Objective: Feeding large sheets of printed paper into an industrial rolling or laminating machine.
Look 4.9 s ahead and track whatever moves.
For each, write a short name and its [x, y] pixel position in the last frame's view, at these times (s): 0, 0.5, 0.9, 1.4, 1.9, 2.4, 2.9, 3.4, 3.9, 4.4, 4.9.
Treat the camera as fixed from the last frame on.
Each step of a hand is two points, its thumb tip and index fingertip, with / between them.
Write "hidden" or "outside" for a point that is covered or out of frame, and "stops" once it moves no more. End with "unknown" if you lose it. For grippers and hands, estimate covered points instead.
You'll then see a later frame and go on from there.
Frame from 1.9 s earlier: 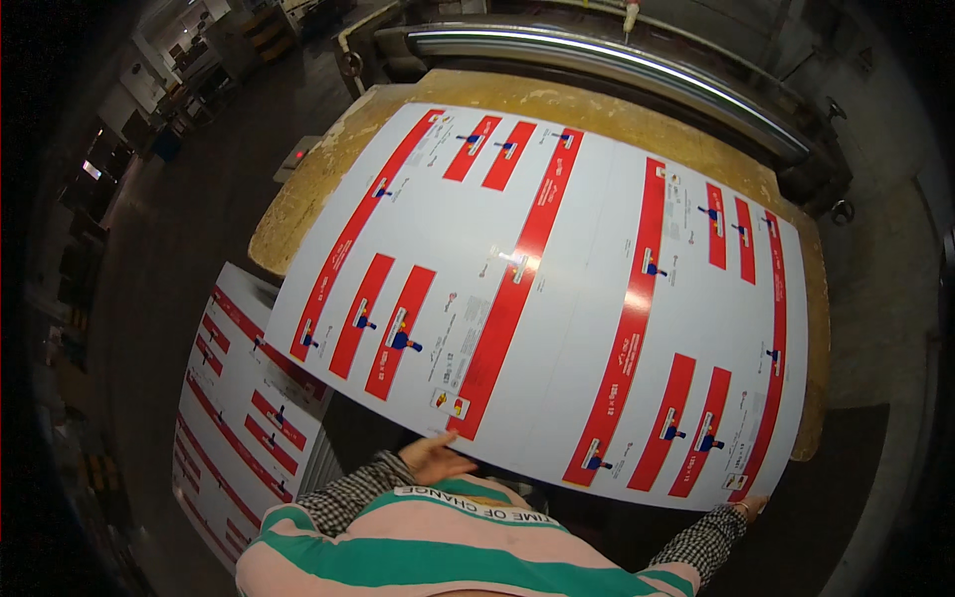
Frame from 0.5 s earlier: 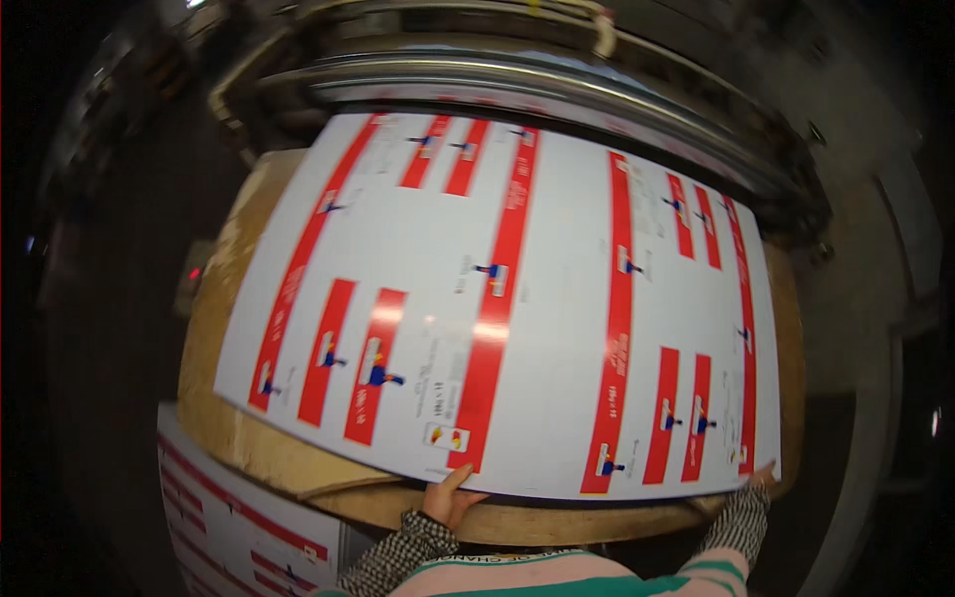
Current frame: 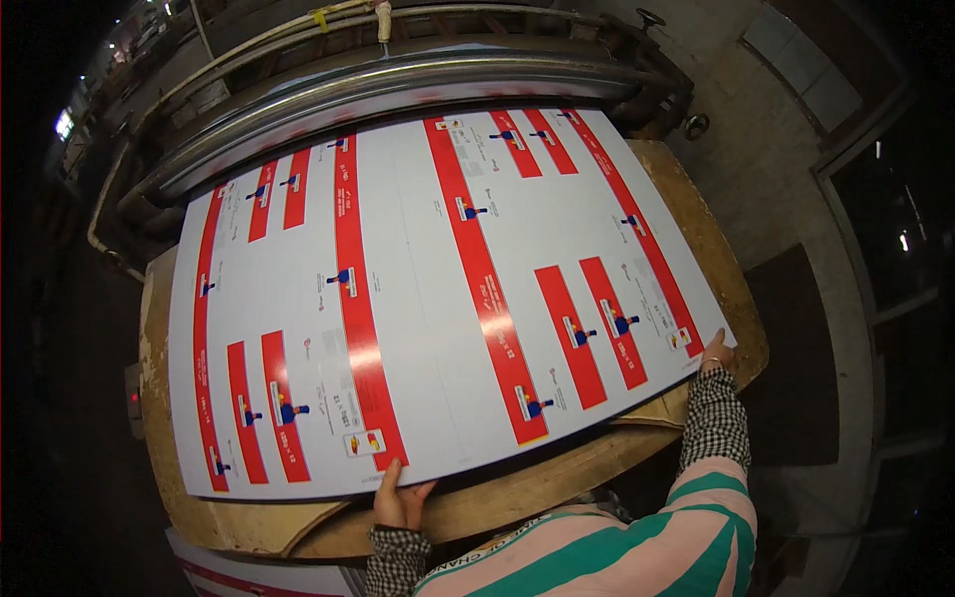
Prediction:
stack of red and white printed sheets: [418, 284] [442, 307] [443, 317] [446, 324] [391, 346] [354, 110] stops
red and white printed sheet: hidden hidden hidden hidden [404, 512] [338, 526] [363, 113] [357, 56] hidden hidden hidden
red and white printed sheet: hidden hidden hidden hidden hidden hidden hidden [370, 116] [363, 106] [367, 66] hidden
red and white printed sheet: hidden hidden hidden hidden hidden hidden hidden hidden hidden [389, 139] [382, 108]
left hand: [395, 462]/[402, 449] [422, 493]/[414, 475] [443, 519]/[430, 505] [464, 550]/[452, 532] [511, 534]/[503, 527] [441, 514]/[441, 515] [370, 257]/[376, 263] [369, 238]/[373, 236] [359, 245]/[367, 247] [366, 232]/[370, 230] [366, 241]/[373, 238]
right hand: [722, 325]/[714, 355] [735, 342]/[729, 360] [742, 354]/[737, 370] [729, 408]/[724, 403] [547, 534]/[544, 524] [450, 567]/[446, 557] [398, 201]/[402, 196] [398, 204]/[400, 201] [397, 210]/[395, 207] [404, 234]/[385, 205] [395, 186]/[401, 191]

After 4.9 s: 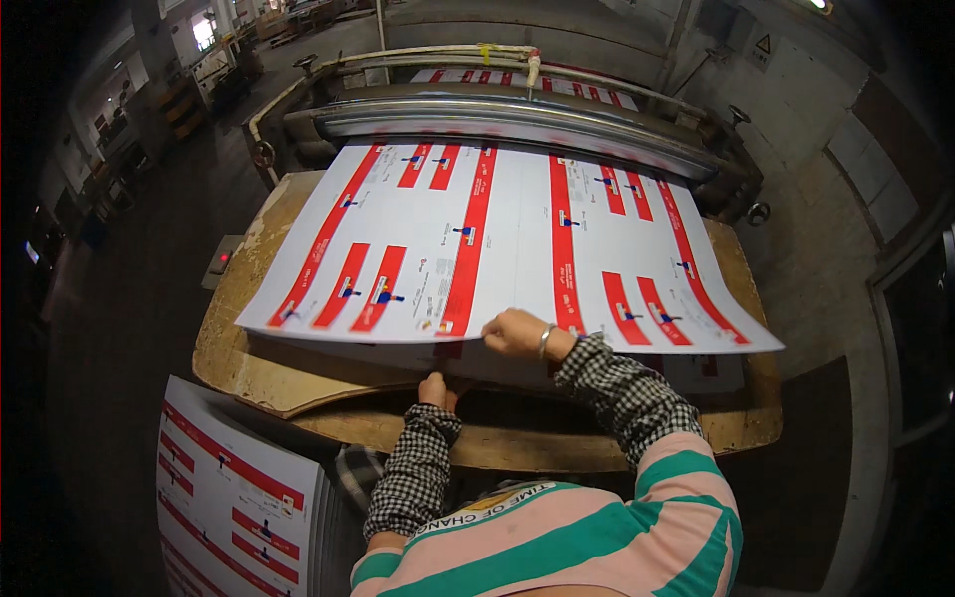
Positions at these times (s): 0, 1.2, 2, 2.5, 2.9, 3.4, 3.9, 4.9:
red and white printed sheet: hidden [502, 238] [532, 164] hidden hidden hidden hidden hidden
red and white printed sheet: hidden hidden [521, 263] [519, 242] [523, 194] hidden hidden hidden
red and white printed sheet: hidden hidden hidden hidden [512, 295] [511, 247] [525, 194] hidden
red and white printed sheet: hidden hidden hidden hidden hidden hidden [510, 300] [529, 207]
right hand: [492, 342]/[496, 344] [485, 346]/[486, 337] [495, 366]/[487, 343] [495, 357]/[497, 349] [480, 368]/[479, 327] [495, 353]/[487, 341] [480, 341]/[484, 316] [486, 318]/[497, 308]

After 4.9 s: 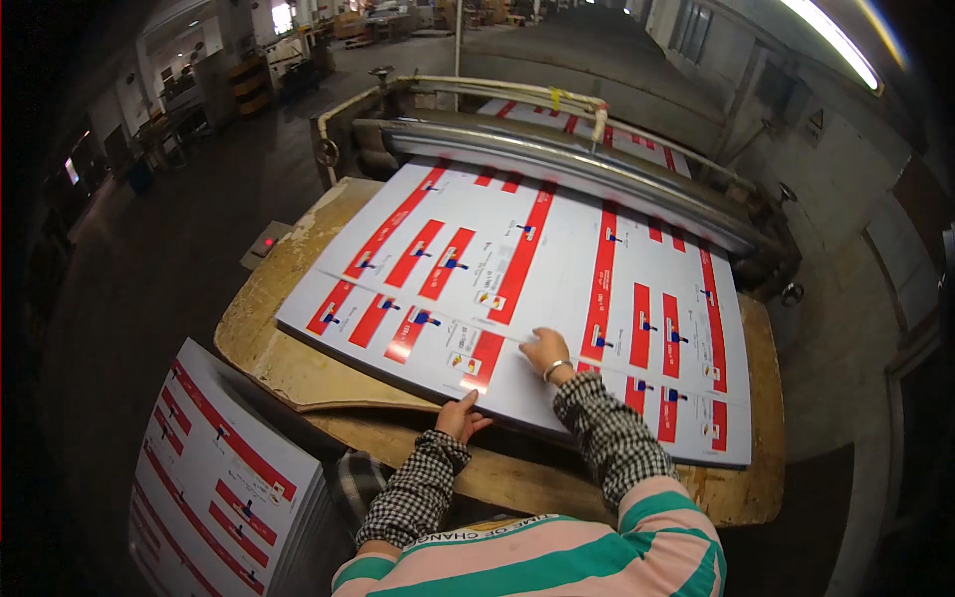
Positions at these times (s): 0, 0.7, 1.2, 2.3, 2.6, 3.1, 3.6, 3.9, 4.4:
red and white printed sheet: hidden [540, 298] [555, 258] hidden hidden hidden hidden hidden hidden
red and white printed sheet: hidden hidden hidden [527, 361] [526, 336] [536, 307] [531, 255] hidden hidden
red and white printed sheet: hidden hidden hidden hidden hidden hidden [522, 341] [521, 312] [550, 265]
left hand: [471, 393]/[478, 396] [461, 413]/[469, 406] [467, 411]/[474, 411] [467, 402]/[475, 403] [471, 413]/[478, 405] [469, 409]/[476, 405] [468, 428]/[475, 421] [458, 411]/[468, 405] [471, 391]/[478, 392]
right hand: [512, 359]/[522, 352] [505, 413]/[501, 401] [500, 389]/[509, 367] [496, 394]/[503, 366] [518, 411]/[509, 390] [511, 406]/[509, 391] [512, 431]/[505, 405] [511, 410]/[507, 399] [505, 378]/[514, 354]

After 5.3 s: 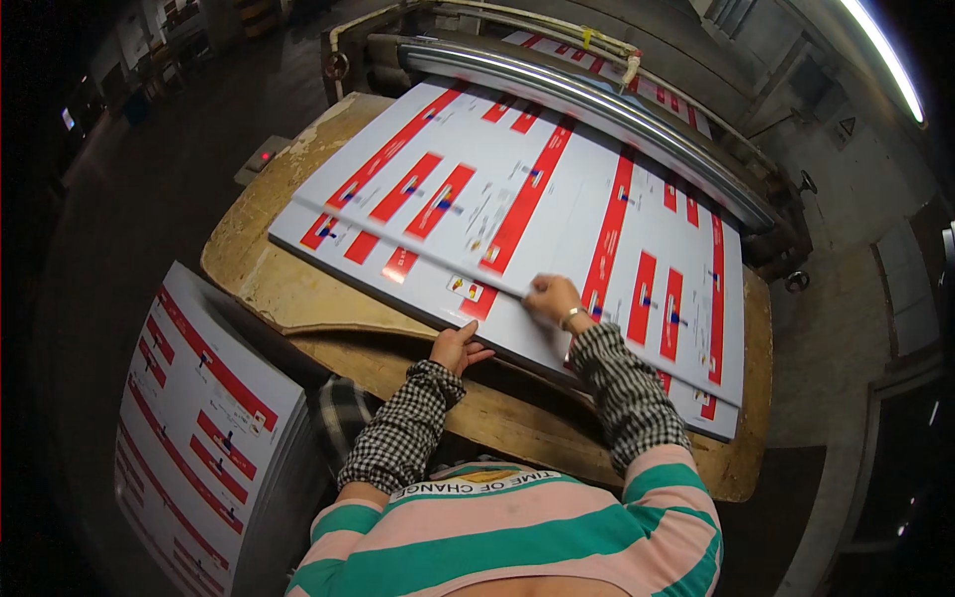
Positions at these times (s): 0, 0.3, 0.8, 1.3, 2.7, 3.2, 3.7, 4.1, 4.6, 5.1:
red and white printed sheet: hidden [524, 291] [515, 306] [539, 264] hidden hidden hidden hidden hidden hidden
red and white printed sheet: hidden hidden hidden [524, 335] [596, 133] hidden hidden hidden hidden hidden
red and white printed sheet: hidden hidden hidden hidden [570, 216] [576, 207] [597, 146] hidden hidden hidden
red and white printed sheet: hidden hidden hidden hidden hidden hidden [564, 233] [575, 222] [572, 173] hidden
red and white printed sheet: hidden hidden hidden hidden hidden hidden hidden hidden [548, 257] [561, 226]
left hand: [473, 323]/[481, 328] [470, 358]/[475, 351] [455, 376]/[463, 389] [476, 379]/[481, 375] [472, 331]/[482, 330] [479, 334]/[485, 336] [478, 325]/[484, 323] [473, 319]/[481, 316] [475, 324]/[478, 322] [467, 328]/[475, 324]
right hand: [527, 306]/[533, 298] [497, 382]/[500, 340] [516, 390]/[510, 374] [503, 394]/[504, 355] [536, 311]/[528, 298] [529, 317]/[532, 311] [525, 321]/[525, 310] [527, 334]/[521, 320] [506, 349]/[501, 303] [522, 334]/[514, 318]

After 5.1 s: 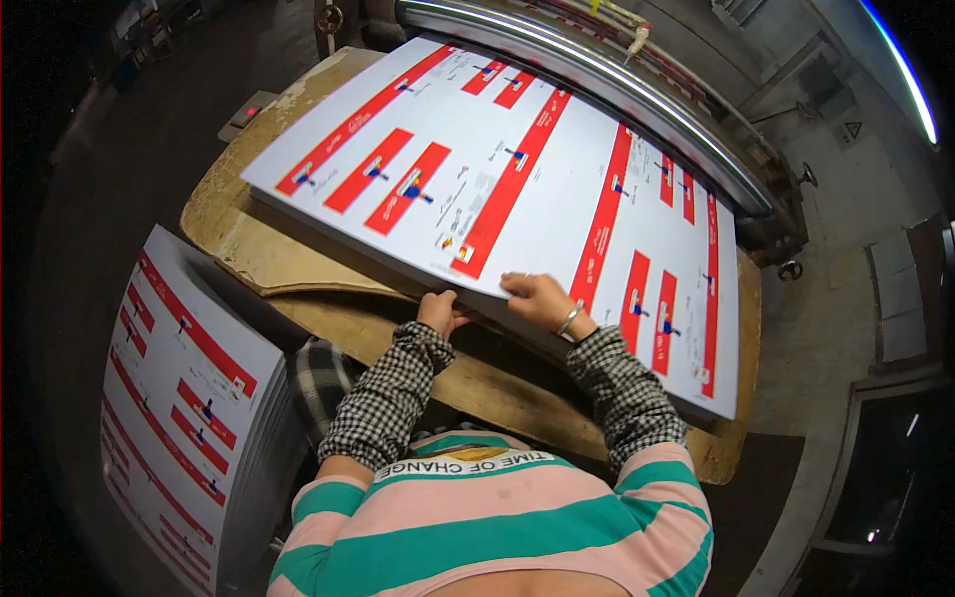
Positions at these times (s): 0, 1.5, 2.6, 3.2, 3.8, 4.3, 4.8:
red and white printed sheet: hidden hidden [545, 237] [573, 170] [584, 128] hidden hidden
red and white printed sheet: hidden hidden hidden hidden [539, 221] [572, 177] [586, 143]
left hand: [455, 293]/[464, 288] [485, 255]/[489, 256] [467, 291]/[470, 288] [459, 298]/[465, 303] [464, 294]/[465, 292] [455, 304]/[462, 306] [466, 292]/[469, 291]
right hand: [515, 300]/[506, 283] [516, 261]/[524, 225] [506, 286]/[517, 257] [535, 307]/[526, 290] [500, 334]/[497, 275] [529, 311]/[521, 296] [503, 299]/[514, 257]

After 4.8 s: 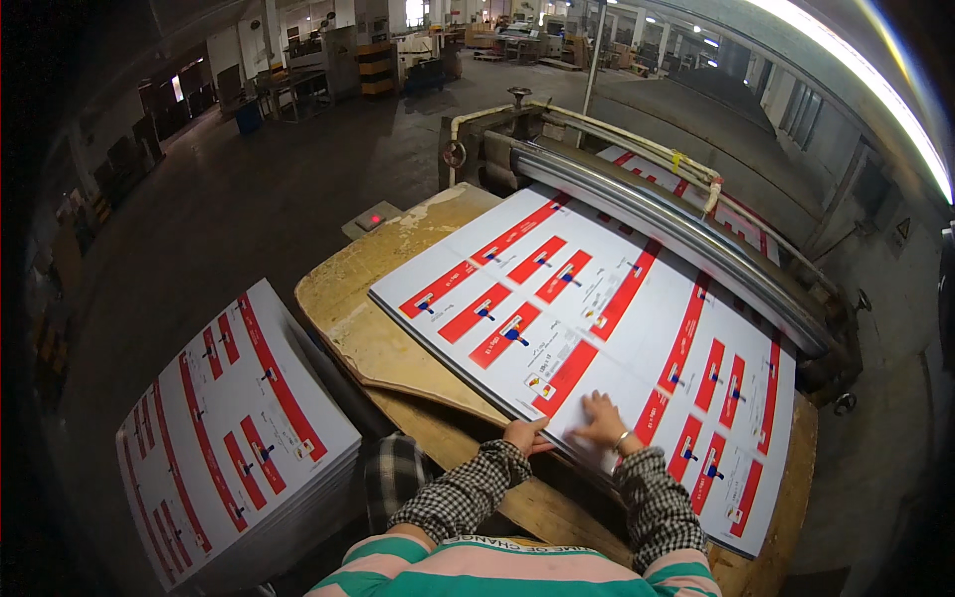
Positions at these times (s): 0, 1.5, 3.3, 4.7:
right hand: [576, 428]/[590, 396] [607, 387]/[602, 381] [596, 417]/[596, 415] [605, 404]/[613, 400]

